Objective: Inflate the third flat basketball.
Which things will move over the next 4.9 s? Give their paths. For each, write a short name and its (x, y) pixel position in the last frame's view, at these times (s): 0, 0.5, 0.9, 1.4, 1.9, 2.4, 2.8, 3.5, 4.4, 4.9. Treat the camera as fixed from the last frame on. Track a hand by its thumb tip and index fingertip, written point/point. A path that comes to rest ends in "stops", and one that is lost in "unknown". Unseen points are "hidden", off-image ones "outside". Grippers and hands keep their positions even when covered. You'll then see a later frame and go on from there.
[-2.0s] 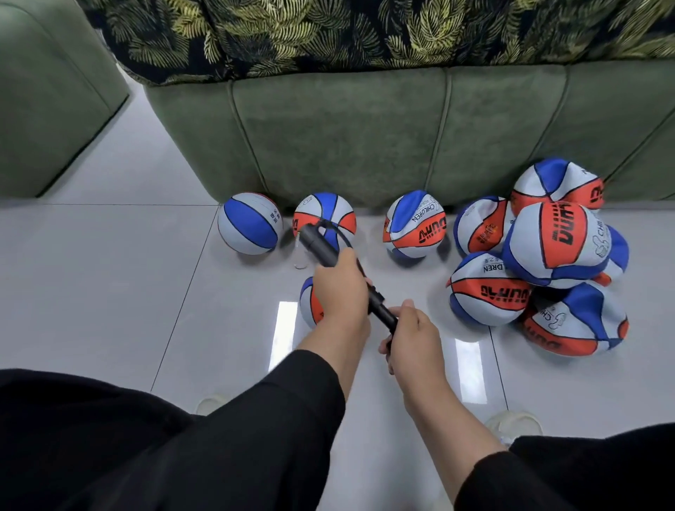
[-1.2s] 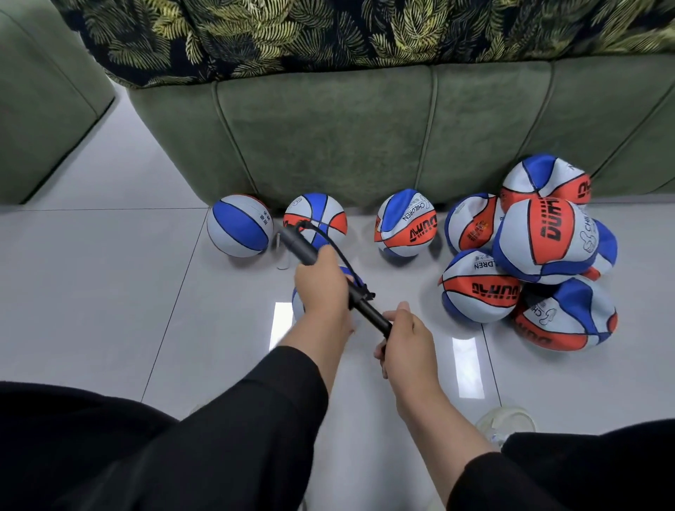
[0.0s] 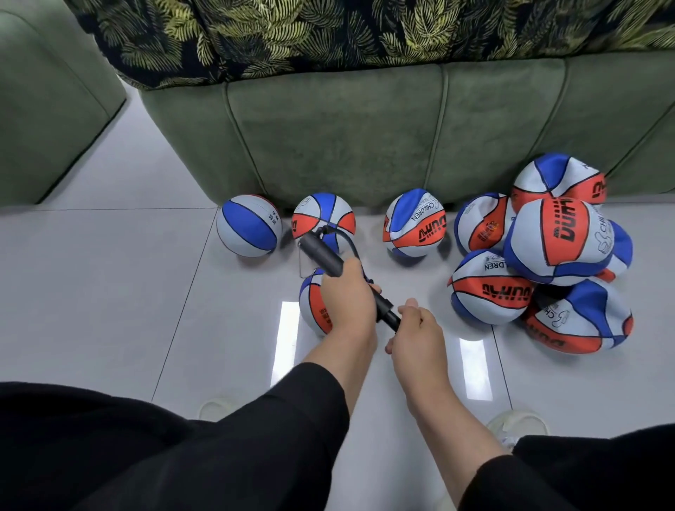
left hand: (358, 267)/(364, 274) (320, 250)/(322, 252) (358, 272)/(363, 277) (334, 251)/(335, 258) (360, 270)/(366, 279) (335, 251)/(335, 259) (360, 266)/(365, 275) (343, 264)/(348, 272) (339, 264)/(344, 269) (329, 257)/(331, 262)
right hand: (414, 300)/(395, 314) (421, 314)/(393, 321) (415, 301)/(394, 315) (419, 313)/(396, 320) (410, 301)/(390, 313) (419, 309)/(397, 324) (407, 301)/(388, 314) (417, 305)/(398, 313) (414, 303)/(395, 314) (410, 301)/(392, 320)

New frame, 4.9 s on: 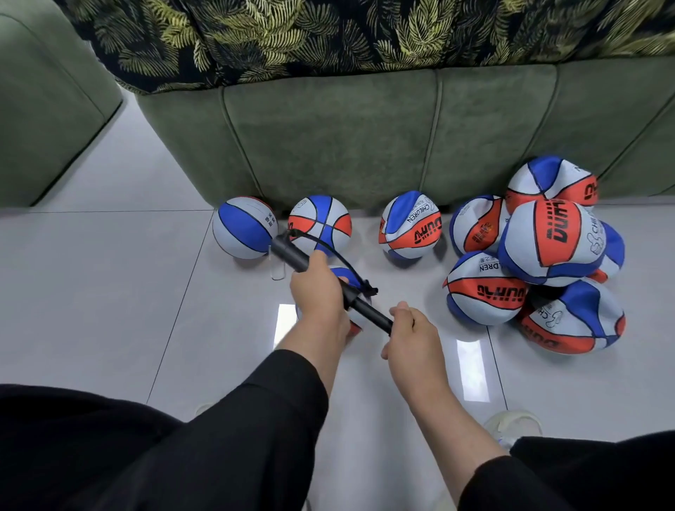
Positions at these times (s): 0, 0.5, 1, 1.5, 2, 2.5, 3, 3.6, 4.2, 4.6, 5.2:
black hand air pump: (332, 283) (342, 287) (332, 283) (348, 288) (336, 284) (347, 287) (336, 287) (335, 285) (335, 286) (343, 290) (336, 284)
left hand: (324, 259)/(326, 264) (347, 275)/(354, 282) (317, 253)/(318, 258) (354, 274)/(359, 281) (325, 259)/(328, 265) (352, 271)/(355, 278) (324, 262)/(330, 271) (334, 261)/(336, 268) (331, 266)/(338, 275) (343, 266)/(347, 275) (329, 261)/(333, 267)

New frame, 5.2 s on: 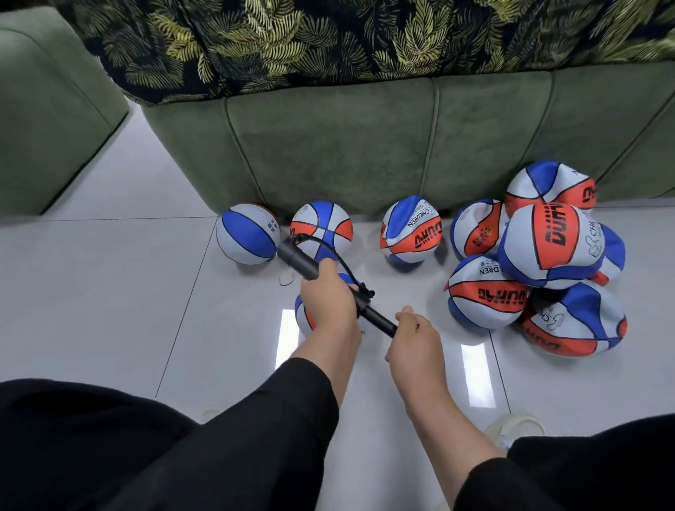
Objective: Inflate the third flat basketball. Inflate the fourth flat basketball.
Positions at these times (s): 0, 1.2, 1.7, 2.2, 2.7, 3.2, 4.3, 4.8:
black hand air pump: (337, 289) (341, 290) (330, 292) (333, 294) (338, 290) (379, 285) (379, 277) (367, 276)
red, white and blue basketball: (307, 311) (307, 311) (307, 311) (307, 311) (307, 311) (307, 311) (330, 292) (325, 292)
left hand: (330, 266)/(334, 272) (341, 272)/(346, 280) (312, 261)/(316, 267) (321, 272)/(330, 279) (341, 271)/(344, 280) (385, 262)/(388, 282) (348, 294)/(318, 267) (346, 321)/(328, 266)
right hand: (409, 308)/(391, 316) (407, 304)/(390, 315) (412, 308)/(395, 330) (410, 306)/(394, 321) (380, 306)/(367, 327) (377, 307)/(376, 296) (362, 288)/(367, 293) (345, 295)/(348, 296)

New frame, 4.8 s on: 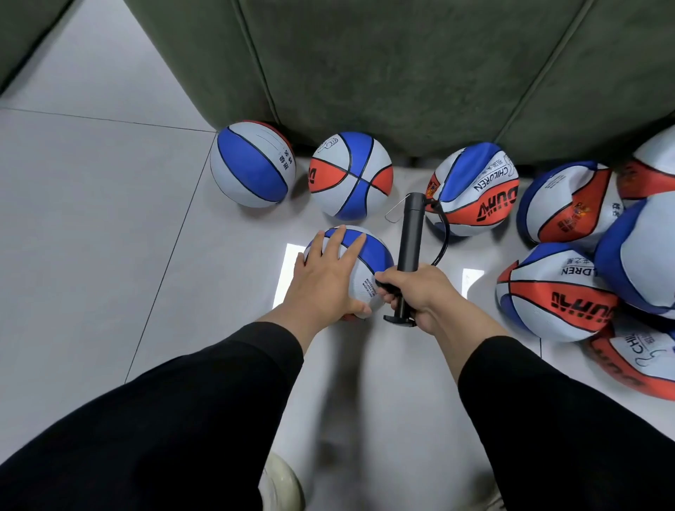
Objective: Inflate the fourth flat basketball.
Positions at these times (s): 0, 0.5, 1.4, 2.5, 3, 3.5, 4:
black hand air pump: (409, 257) (403, 263) (412, 266) (411, 264) (517, 251) (560, 242) (555, 231)
red, white and blue basketball: (349, 271) (351, 280) (325, 274) (276, 240) stops
red, white and blue basketball: (472, 190) (472, 190) (472, 190) (472, 190) (472, 190) (478, 189) (465, 217)
left hand: (370, 308)/(356, 232) (368, 321)/(363, 240) (335, 282)/(308, 235) (302, 228)/(279, 188) (426, 213)/(417, 192) (493, 205)/(448, 168) (459, 238)/(436, 208)
right hand: (375, 277)/(379, 280) (385, 291)/(386, 292) (380, 288)/(381, 293) (378, 277)/(382, 281) (486, 258)/(490, 260) (525, 246)/(531, 245) (522, 235)/(526, 235)

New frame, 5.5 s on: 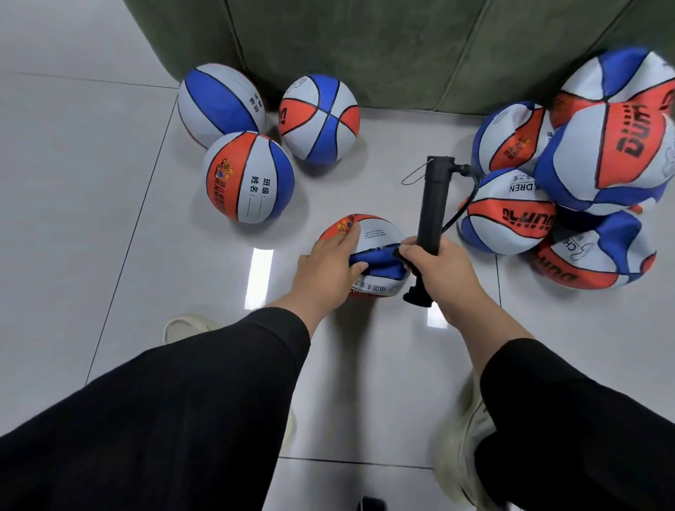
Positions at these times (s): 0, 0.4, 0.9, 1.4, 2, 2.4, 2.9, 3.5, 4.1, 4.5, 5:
black hand air pump: (430, 229) (441, 231) (434, 220) (414, 222) (399, 229) (438, 220) (434, 226) (432, 220) (426, 203) (444, 222) (430, 242)
red, white and blue basketball: (365, 256) (373, 254) (377, 256) (379, 255) (376, 253) (379, 251) (380, 250) (378, 242) (440, 253) outside outside
left hand: (362, 259)/(353, 220) (374, 255)/(368, 219) (374, 261)/(373, 224) (376, 263)/(378, 228) (376, 265)/(380, 229) (382, 255)/(383, 224) (383, 250)/(386, 229) (382, 241)/(386, 225) (392, 160)/(382, 176) (473, 167)/(451, 182) (446, 185)/(426, 188)
right hand: (404, 245)/(401, 246) (414, 243)/(413, 248) (416, 245)/(421, 253) (403, 246)/(410, 248) (392, 248)/(401, 246) (412, 236)/(417, 248) (407, 237)/(406, 250) (406, 225)/(408, 239) (421, 211)/(425, 214) (480, 245)/(447, 262) (482, 274)/(448, 291)

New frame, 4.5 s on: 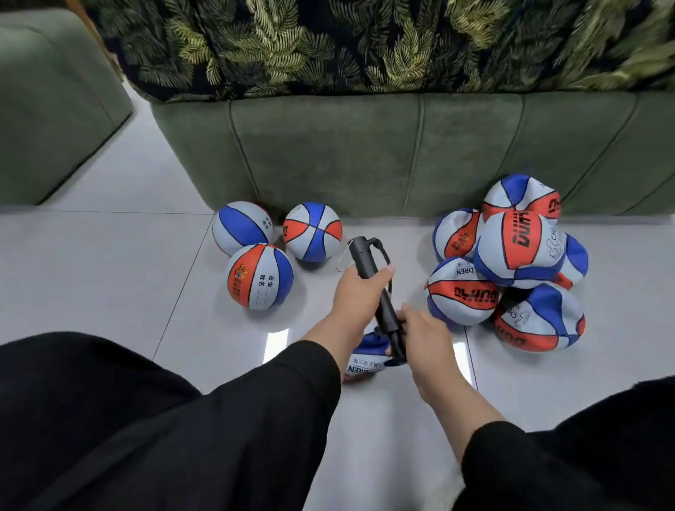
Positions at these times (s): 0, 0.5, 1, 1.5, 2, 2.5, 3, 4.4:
black hand air pump: (381, 299) (375, 314) (373, 315) (360, 310) (362, 306) (359, 315) (354, 310) (352, 303)
left hand: (392, 264)/(382, 273) (378, 276)/(367, 278) (373, 293)/(370, 293) (355, 283)/(354, 283) (358, 284)/(359, 286) (359, 297)/(359, 298) (347, 288)/(346, 291) (346, 282)/(346, 286)
right hand: (406, 314)/(387, 327) (417, 335)/(393, 349) (416, 325)/(389, 347) (417, 339)/(392, 359) (418, 324)/(390, 345) (412, 321)/(386, 343) (411, 322)/(407, 338) (398, 312)/(391, 338)

